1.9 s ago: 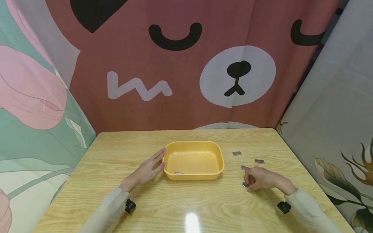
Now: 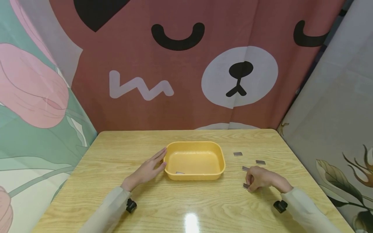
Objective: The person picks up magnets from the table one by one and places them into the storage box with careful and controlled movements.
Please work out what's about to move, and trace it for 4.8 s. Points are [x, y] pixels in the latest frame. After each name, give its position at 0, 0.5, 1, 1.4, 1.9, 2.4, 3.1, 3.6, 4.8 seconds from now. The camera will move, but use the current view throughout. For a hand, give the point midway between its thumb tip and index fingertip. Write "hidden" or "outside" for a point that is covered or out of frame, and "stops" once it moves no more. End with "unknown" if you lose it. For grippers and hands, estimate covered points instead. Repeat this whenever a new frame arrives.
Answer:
small gray rectangular magnet: [247, 186] [247, 186] [246, 186] [245, 185] [244, 184] [241, 183] [239, 179] [237, 176] [233, 169]
right hand: [251, 190] [251, 189] [250, 188] [249, 187] [247, 185] [245, 183] [242, 180] [241, 178] [237, 168]

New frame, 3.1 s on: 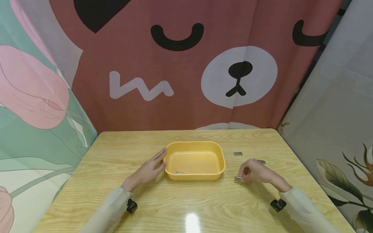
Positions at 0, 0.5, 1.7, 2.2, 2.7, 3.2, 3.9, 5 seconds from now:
small gray rectangular magnet: [239, 179] [237, 176] [233, 169] [232, 167] [229, 164] [226, 162] [220, 164] [216, 167]
right hand: [242, 180] [241, 177] [237, 168] [236, 166] [233, 164] [230, 162] [224, 164] [218, 166]

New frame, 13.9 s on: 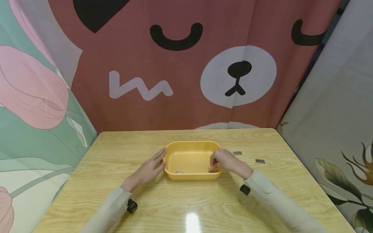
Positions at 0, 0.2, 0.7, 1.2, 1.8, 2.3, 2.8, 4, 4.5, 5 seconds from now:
right hand: [214, 167] [214, 166] [215, 165] [216, 164] [217, 163] [217, 162] [218, 162] [222, 160] [224, 160] [226, 160]

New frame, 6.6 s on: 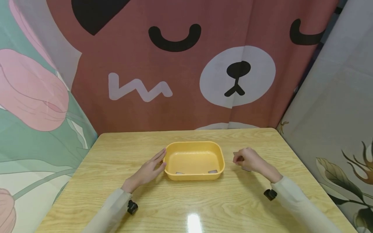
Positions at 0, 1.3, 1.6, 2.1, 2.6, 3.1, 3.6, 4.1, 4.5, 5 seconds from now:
right hand: [236, 163] [242, 166] [242, 167] [244, 167] [247, 166] [248, 167] [249, 170] stops

